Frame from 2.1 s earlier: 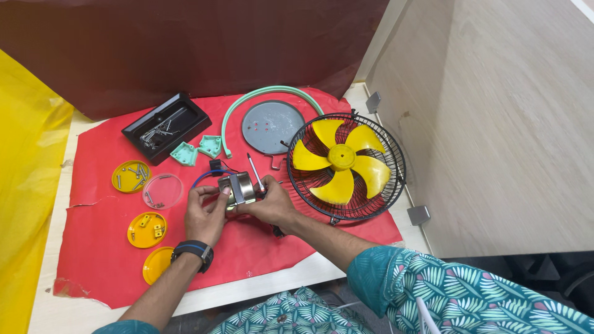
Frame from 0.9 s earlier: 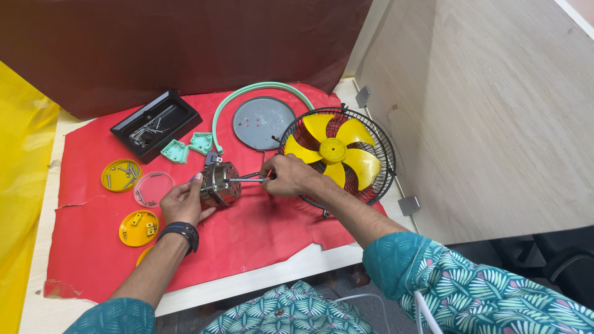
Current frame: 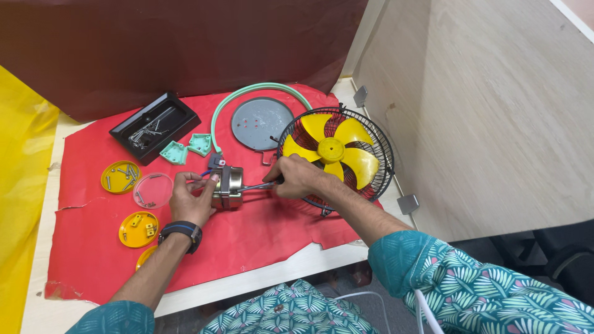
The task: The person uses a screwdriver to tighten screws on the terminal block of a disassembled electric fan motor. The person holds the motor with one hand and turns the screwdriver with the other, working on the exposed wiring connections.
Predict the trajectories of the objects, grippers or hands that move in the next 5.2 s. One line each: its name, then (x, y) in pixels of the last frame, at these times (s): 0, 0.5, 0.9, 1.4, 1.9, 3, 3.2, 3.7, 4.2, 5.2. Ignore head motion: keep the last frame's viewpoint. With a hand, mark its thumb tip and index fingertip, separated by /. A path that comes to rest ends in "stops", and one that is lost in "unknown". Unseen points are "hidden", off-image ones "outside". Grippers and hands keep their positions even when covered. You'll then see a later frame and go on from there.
black-handled screwdriver: (278, 184) (276, 192) (278, 193) (274, 197) (276, 200) (276, 195) (279, 187) (250, 187) (253, 190) (254, 191)
left hand: (216, 178)/(199, 180) (213, 189)/(206, 187) (216, 207)/(216, 198) (216, 209)/(216, 200) (217, 209)/(217, 202) (217, 206)/(216, 199) (217, 206)/(216, 198) (220, 206)/(217, 202) (218, 207)/(216, 201) (218, 208)/(212, 209)
right hand: (280, 188)/(267, 180) (278, 202)/(264, 192) (277, 204)/(269, 192) (281, 203)/(267, 201) (283, 212)/(273, 196) (287, 197)/(275, 194) (286, 194)/(285, 194) (234, 209)/(237, 203) (231, 204)/(233, 201) (231, 208)/(236, 205)

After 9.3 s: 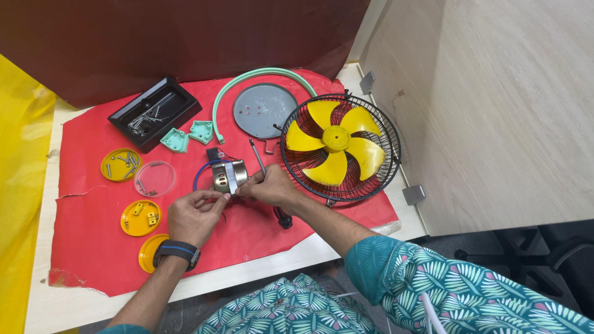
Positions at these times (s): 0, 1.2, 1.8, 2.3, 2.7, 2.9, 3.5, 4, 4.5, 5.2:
black-handled screwdriver: (267, 179) (270, 198) (274, 188) (279, 182) stops
left hand: (226, 197)/(221, 195) (223, 193)/(216, 193) (220, 194)/(214, 193) (219, 194)/(214, 194) (219, 195)/(215, 195) (219, 195)/(215, 194) (222, 197)/(213, 189) (222, 196)/(208, 180) stops
right hand: (241, 194)/(248, 195) (275, 213)/(259, 190) (288, 193)/(272, 187) (300, 187)/(276, 181) (300, 185)/(276, 180) (296, 184)/(280, 176) (290, 193)/(286, 175) (292, 188)/(274, 165) (287, 189)/(275, 182) (285, 192)/(278, 185)

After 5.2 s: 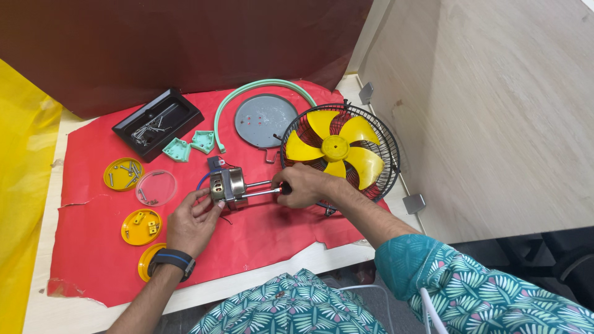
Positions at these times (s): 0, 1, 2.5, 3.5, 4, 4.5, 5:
black-handled screwdriver: (281, 189) (283, 195) (255, 190) (257, 188) (256, 185) stops
left hand: (221, 205)/(210, 191) (221, 204)/(210, 191) (222, 207)/(219, 200) stops
right hand: (285, 200)/(278, 192) (289, 202)/(276, 191) (235, 201)/(238, 199) (237, 207)/(244, 205) (236, 205)/(243, 203) stops

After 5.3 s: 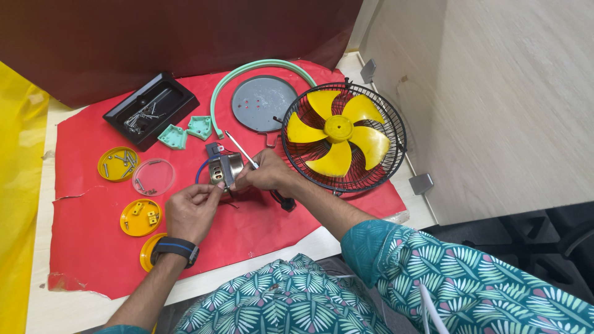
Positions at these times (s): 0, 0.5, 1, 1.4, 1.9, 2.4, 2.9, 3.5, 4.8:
right hand: (235, 188)/(241, 184) (236, 189)/(241, 184) (238, 189)/(242, 185) (236, 188)/(240, 185) (235, 188)/(241, 184) (230, 188)/(237, 186) (232, 189)/(238, 186) (232, 187)/(239, 188) (240, 183)/(259, 181)

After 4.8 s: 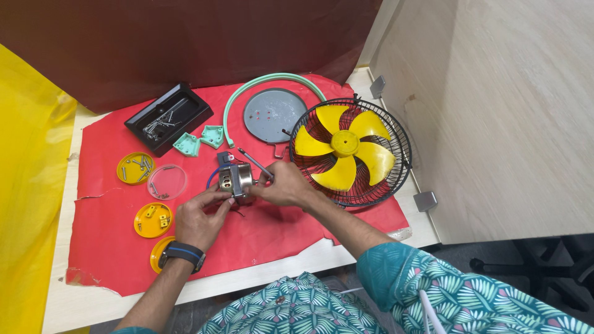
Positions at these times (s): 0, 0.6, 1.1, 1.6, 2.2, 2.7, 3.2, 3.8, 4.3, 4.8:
black-handled screwdriver: (272, 176) (282, 187) (283, 186) (285, 185) (288, 186) (288, 193) (286, 187) (286, 189) (285, 182) (252, 189)
right hand: (250, 193)/(268, 191) (279, 191)/(271, 189) (280, 191)/(273, 188) (289, 194)/(275, 182) (296, 194)/(280, 182) (299, 191)/(282, 188) (296, 193)/(273, 190) (295, 192)/(273, 188) (281, 198)/(280, 194) (238, 197)/(248, 195)

